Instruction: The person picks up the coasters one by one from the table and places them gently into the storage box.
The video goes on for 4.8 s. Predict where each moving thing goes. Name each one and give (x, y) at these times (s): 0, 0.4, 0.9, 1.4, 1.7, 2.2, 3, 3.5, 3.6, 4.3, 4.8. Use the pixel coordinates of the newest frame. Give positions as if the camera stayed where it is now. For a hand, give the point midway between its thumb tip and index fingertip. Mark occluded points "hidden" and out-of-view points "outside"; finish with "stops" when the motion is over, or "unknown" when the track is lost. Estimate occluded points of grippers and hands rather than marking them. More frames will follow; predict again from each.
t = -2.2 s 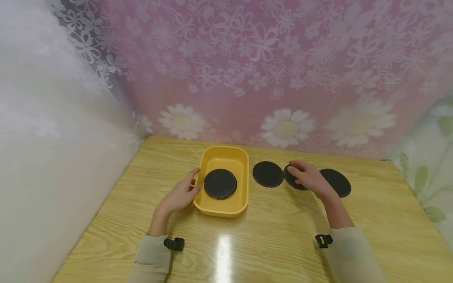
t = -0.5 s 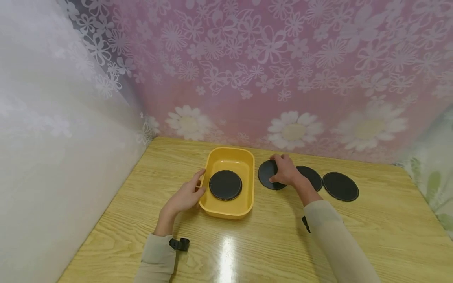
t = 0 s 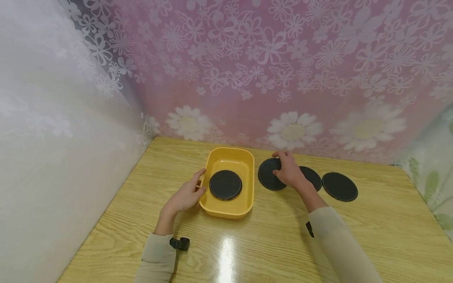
round black coaster: (273, 174) (276, 177) (279, 181) (280, 184) (280, 179) (271, 176) (247, 174) (231, 174) (229, 175) (226, 179) (225, 180)
right hand: (277, 164) (283, 169) (286, 176) (291, 182) (293, 177) (288, 176) (264, 172) (246, 171) (244, 171) stops

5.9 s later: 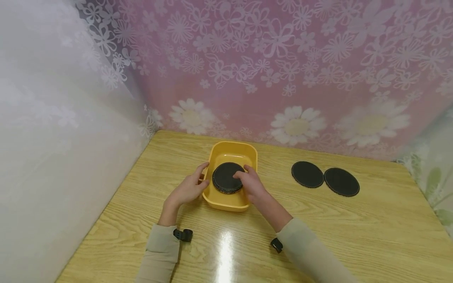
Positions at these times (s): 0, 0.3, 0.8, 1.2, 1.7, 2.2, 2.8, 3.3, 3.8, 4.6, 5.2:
round black coaster: (342, 182) (342, 182) (342, 182) (342, 182) (342, 182) (342, 182) (342, 182) (342, 182) (342, 183) (337, 191) (333, 198)
right hand: (244, 171) (244, 171) (244, 170) (247, 172) (261, 171) (270, 168) (331, 164) (346, 165) (345, 171) unknown

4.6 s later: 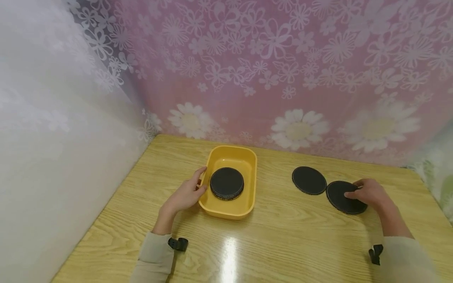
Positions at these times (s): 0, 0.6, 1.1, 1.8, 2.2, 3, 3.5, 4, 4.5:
round black coaster: (341, 198) (337, 206) (310, 196) (267, 183) (245, 176) (229, 178) (227, 179) stops

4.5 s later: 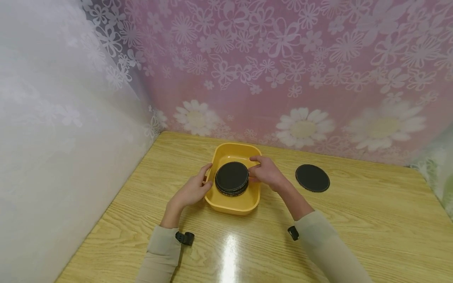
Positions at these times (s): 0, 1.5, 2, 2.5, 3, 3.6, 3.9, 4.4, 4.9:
round black coaster: (312, 178) (312, 178) (312, 178) (312, 178) (313, 180) (312, 184) (312, 187) stops
right hand: (254, 164) (285, 161) (311, 162) (324, 169) (324, 175) (324, 180) (324, 183) (326, 184) (326, 181)

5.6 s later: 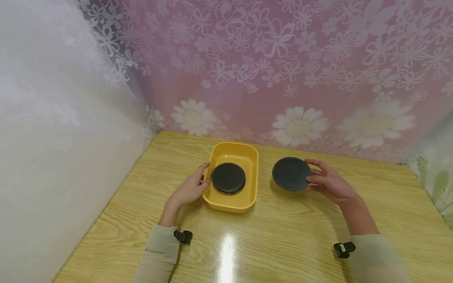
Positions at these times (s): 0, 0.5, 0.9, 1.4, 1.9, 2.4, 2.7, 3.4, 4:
round black coaster: (292, 174) (270, 171) (256, 172) (248, 170) (238, 168) (227, 171) (228, 172) stops
right hand: (310, 168) (288, 166) (273, 165) (264, 164) (253, 162) (242, 165) (244, 167) stops

